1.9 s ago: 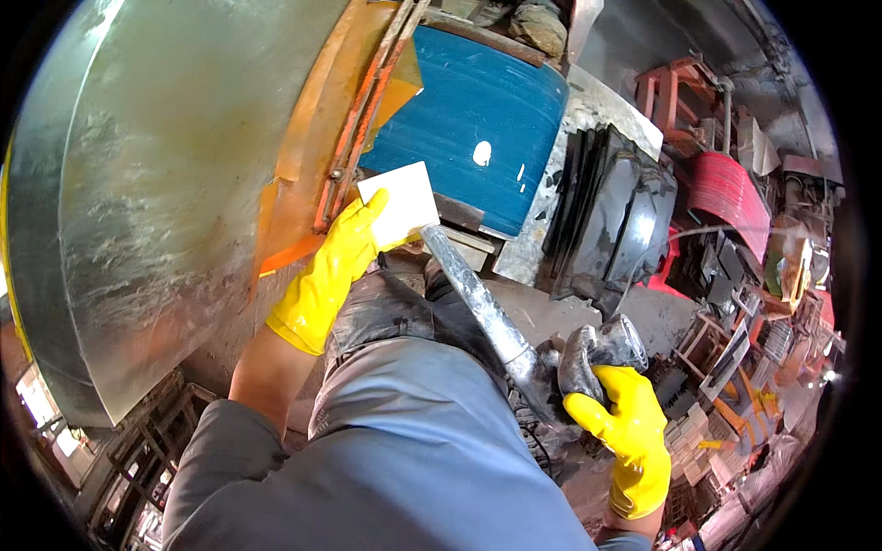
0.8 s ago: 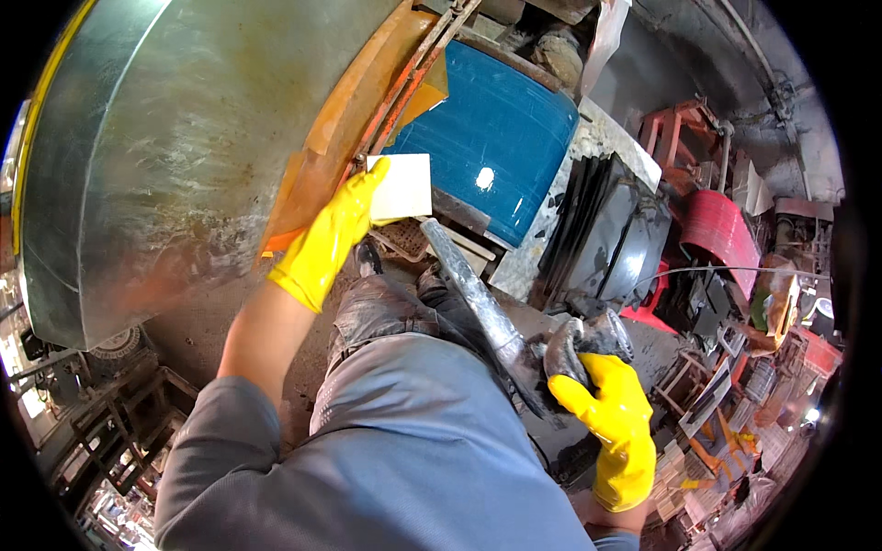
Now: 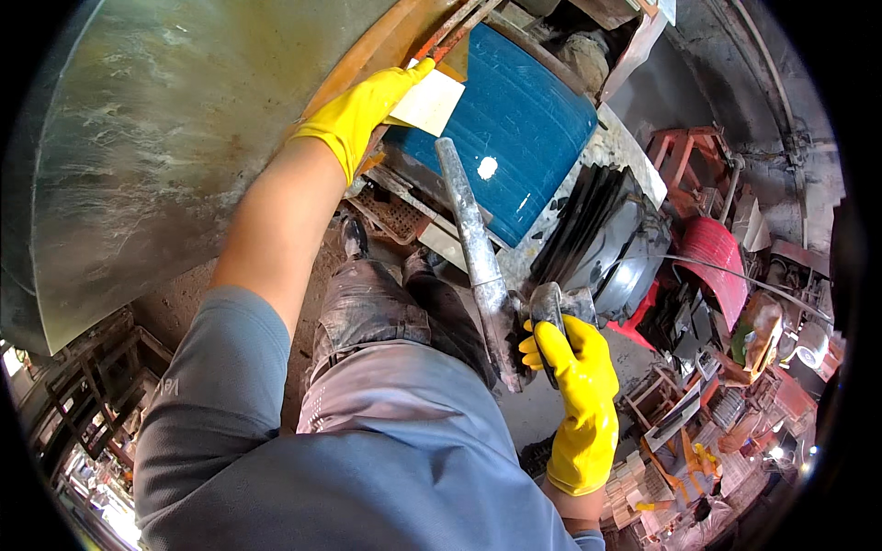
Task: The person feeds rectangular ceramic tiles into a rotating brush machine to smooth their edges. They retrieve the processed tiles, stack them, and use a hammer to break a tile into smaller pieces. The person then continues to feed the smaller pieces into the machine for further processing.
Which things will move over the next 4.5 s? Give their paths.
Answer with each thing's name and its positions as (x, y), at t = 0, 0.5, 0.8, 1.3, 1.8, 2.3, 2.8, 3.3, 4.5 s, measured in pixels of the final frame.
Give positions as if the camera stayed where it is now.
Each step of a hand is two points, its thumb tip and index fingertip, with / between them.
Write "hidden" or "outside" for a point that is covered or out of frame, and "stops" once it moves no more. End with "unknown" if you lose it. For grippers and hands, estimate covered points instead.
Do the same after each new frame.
grey electric air blower: (510, 306) (502, 298) (502, 293) (506, 282) (508, 275) (510, 266) (508, 263) (510, 262) (517, 265)
left hand: (431, 66)/(431, 87) (412, 64)/(420, 90) (411, 62)/(416, 89) (411, 61)/(418, 90) (407, 64)/(412, 91) (404, 62)/(416, 88) (407, 58)/(422, 87) (406, 59)/(422, 86) (409, 65)/(416, 92)
right hand: (541, 328)/(534, 332) (534, 312)/(526, 321) (532, 303)/(525, 315) (535, 289)/(529, 301) (539, 280)/(532, 292) (545, 265)/(538, 282) (544, 265)/(537, 281) (544, 264)/(538, 281) (549, 271)/(542, 290)

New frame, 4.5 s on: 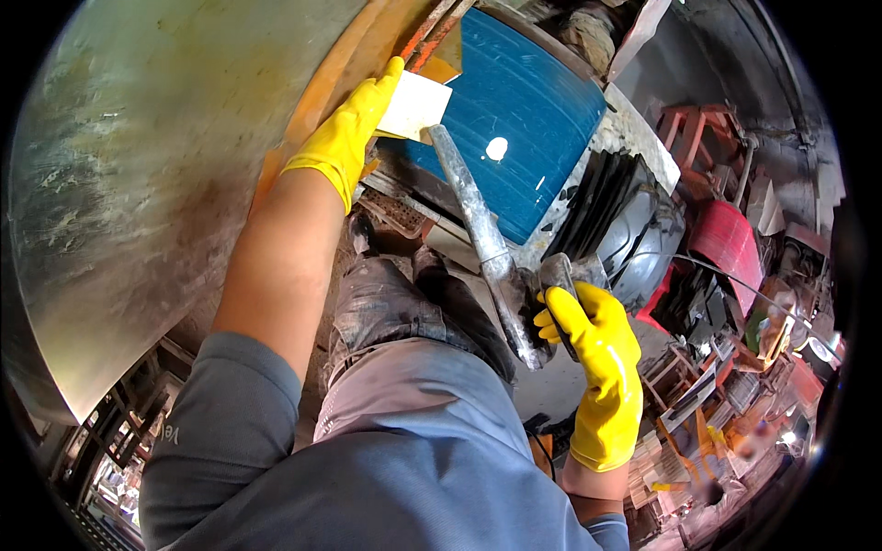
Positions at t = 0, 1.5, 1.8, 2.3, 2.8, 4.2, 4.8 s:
left hand: (399, 63)/(410, 89) (395, 62)/(407, 89) (395, 63)/(410, 91) (392, 61)/(411, 90) (391, 67)/(402, 99) (393, 64)/(396, 104) (406, 61)/(406, 98)
right hand: (553, 292)/(548, 305) (553, 294)/(549, 303) (554, 293)/(550, 300) (551, 290)/(549, 295) (549, 285)/(548, 288) (560, 296)/(565, 305) (559, 304)/(567, 310)

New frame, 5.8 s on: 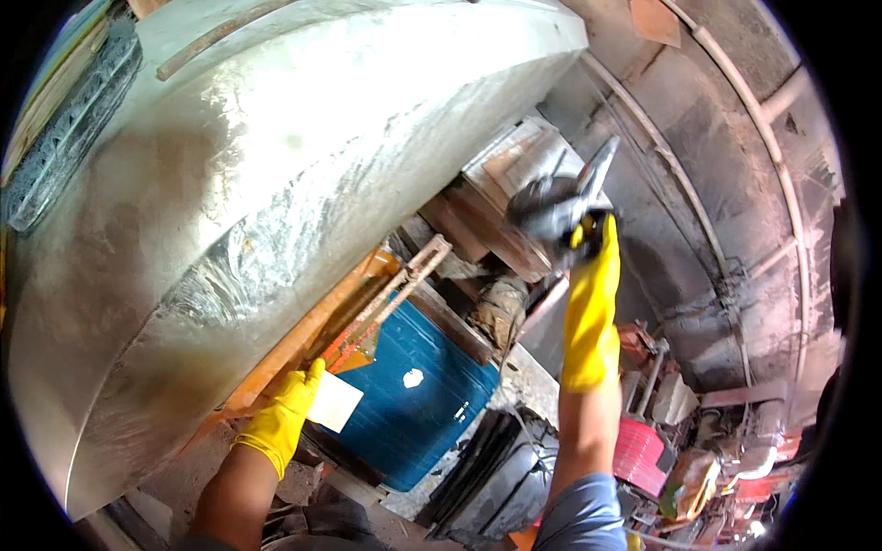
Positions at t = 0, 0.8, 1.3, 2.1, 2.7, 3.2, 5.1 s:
grey electric air blower: (558, 204) (523, 161) (523, 161) (523, 161) (523, 161) (523, 161) hidden
square beige tile: (332, 401) (334, 393) (321, 452) (255, 512) (275, 526) (223, 505) (60, 216)
left hand: (320, 362)/(311, 384) (320, 353)/(314, 375) (303, 421)/(312, 430) (235, 488)/(255, 494) (254, 506)/(271, 511) (198, 496)/(217, 497) (50, 222)/(53, 215)
right hand: (606, 218)/(591, 215) (457, 370)/(452, 358) (334, 517)/(322, 495) (270, 530)/(266, 522) (293, 541)/(287, 534) (242, 512)/(238, 508) (80, 241)/(91, 240)

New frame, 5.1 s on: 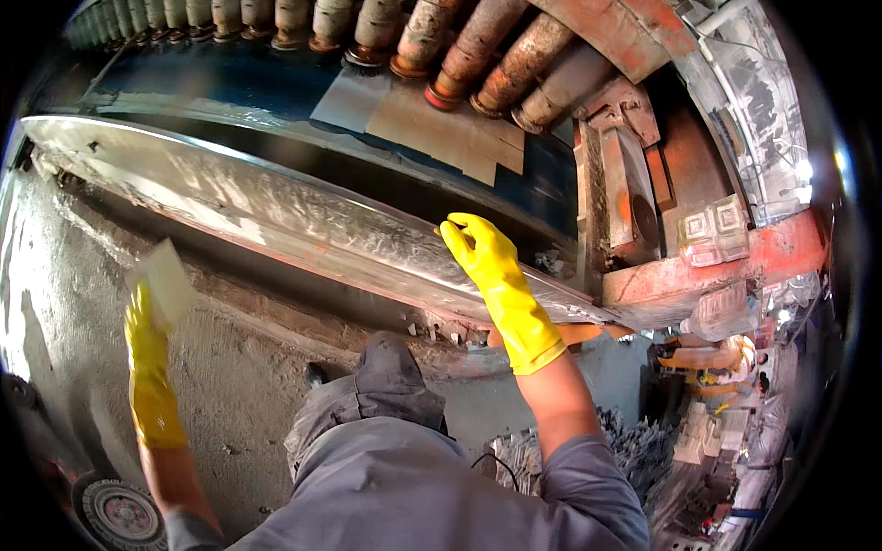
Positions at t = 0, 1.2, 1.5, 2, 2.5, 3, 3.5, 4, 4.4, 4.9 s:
square beige tile: (165, 282) (278, 134) (331, 110) (331, 73) hidden hidden hidden hidden hidden hidden
square beige tile: hidden (511, 167) (474, 127) (380, 90) (333, 60) (344, 54) (359, 38) (348, 56) (333, 79) (355, 93)
square beige tile: hidden hidden hidden hidden hidden hidden hidden hidden (481, 158) (482, 134)
left hand: (150, 306)/(141, 293) (268, 137)/(258, 140) (311, 102)/(307, 109) (344, 71)/(342, 88) (326, 42)/(306, 67) (340, 39)/(321, 57) (354, 24)/(340, 42) (342, 40)/(327, 59) (329, 60)/(308, 81) (346, 74)/(333, 92)
right hand: (442, 225)/(453, 216) (519, 169)/(516, 178) (489, 124)/(480, 137) (395, 109)/(397, 101) (469, 124)/(468, 108) (494, 149)/(490, 150) (496, 141)/(490, 147) (481, 150)/(489, 155) (483, 154)/(493, 165) (501, 122)/(492, 139)

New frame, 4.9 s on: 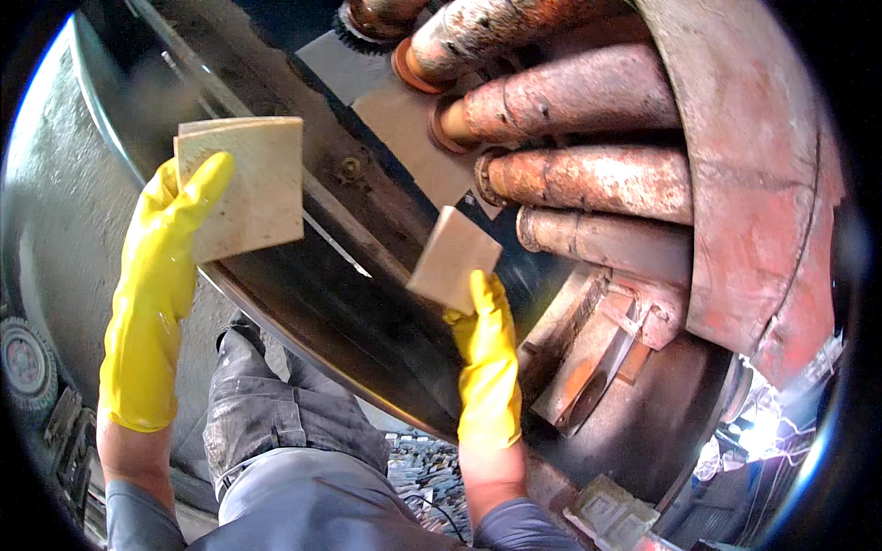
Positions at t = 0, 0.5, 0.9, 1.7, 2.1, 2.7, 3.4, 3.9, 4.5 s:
square beige tile: (455, 259) (268, 292) (170, 299) (207, 294) hidden hidden hidden hidden hidden
square beige tile: hidden hidden (517, 212) (453, 266) (244, 316) (269, 290) (327, 265) (406, 192) (303, 113)
left hand: (222, 166)/(223, 161) (240, 270)/(246, 248) (133, 306)/(127, 269) (191, 294)/(184, 263) (205, 303)/(216, 257) (250, 280)/(266, 227) (293, 217)/(336, 224) (361, 144)/(401, 167) (260, 80)/(260, 85)
right hand: (483, 271)/(468, 264) (314, 304)/(331, 274) (516, 224)/(532, 228) (473, 281)/(466, 277) (284, 314)/(299, 294) (323, 309)/(324, 231) (381, 267)/(388, 192) (468, 200)/(465, 139) (485, 225)/(485, 214)

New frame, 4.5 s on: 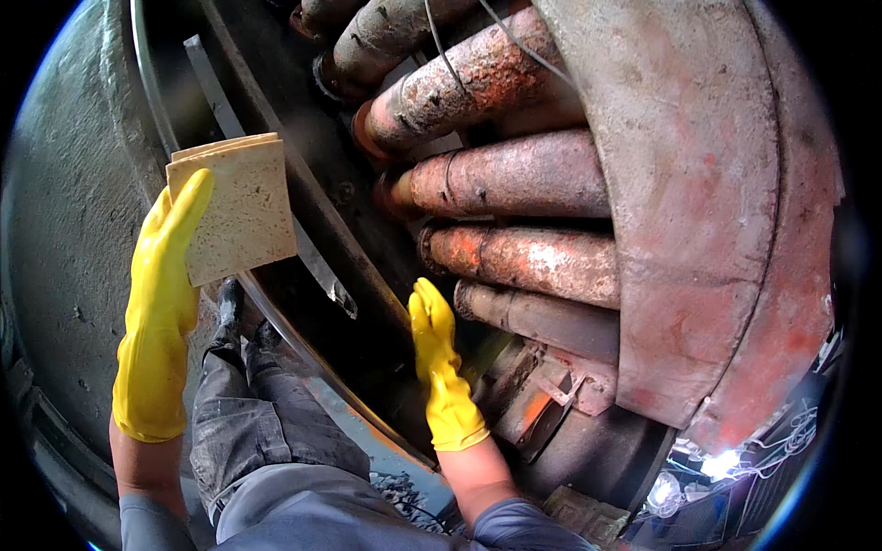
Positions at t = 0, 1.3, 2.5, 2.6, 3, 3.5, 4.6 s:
square beige tile: (233, 212) (151, 275) hidden hidden hidden hidden hidden
square beige tile: hidden (450, 270) (136, 330) (133, 330) (134, 324) (161, 340) hidden
square beige tile: hidden hidden (451, 259) (454, 246) (463, 254) (238, 350) (172, 358)
left hand: (190, 190)/(198, 177) (113, 264)/(129, 252) (108, 333)/(124, 314) (107, 333)/(121, 315) (104, 326)/(120, 308) (132, 340)/(149, 318) (140, 363)/(164, 308)
right hand: (417, 297)/(421, 281) (456, 280)/(443, 282) (439, 274)/(463, 271) (445, 258)/(463, 259) (471, 263)/(460, 267) (265, 368)/(266, 346) (208, 353)/(200, 294)

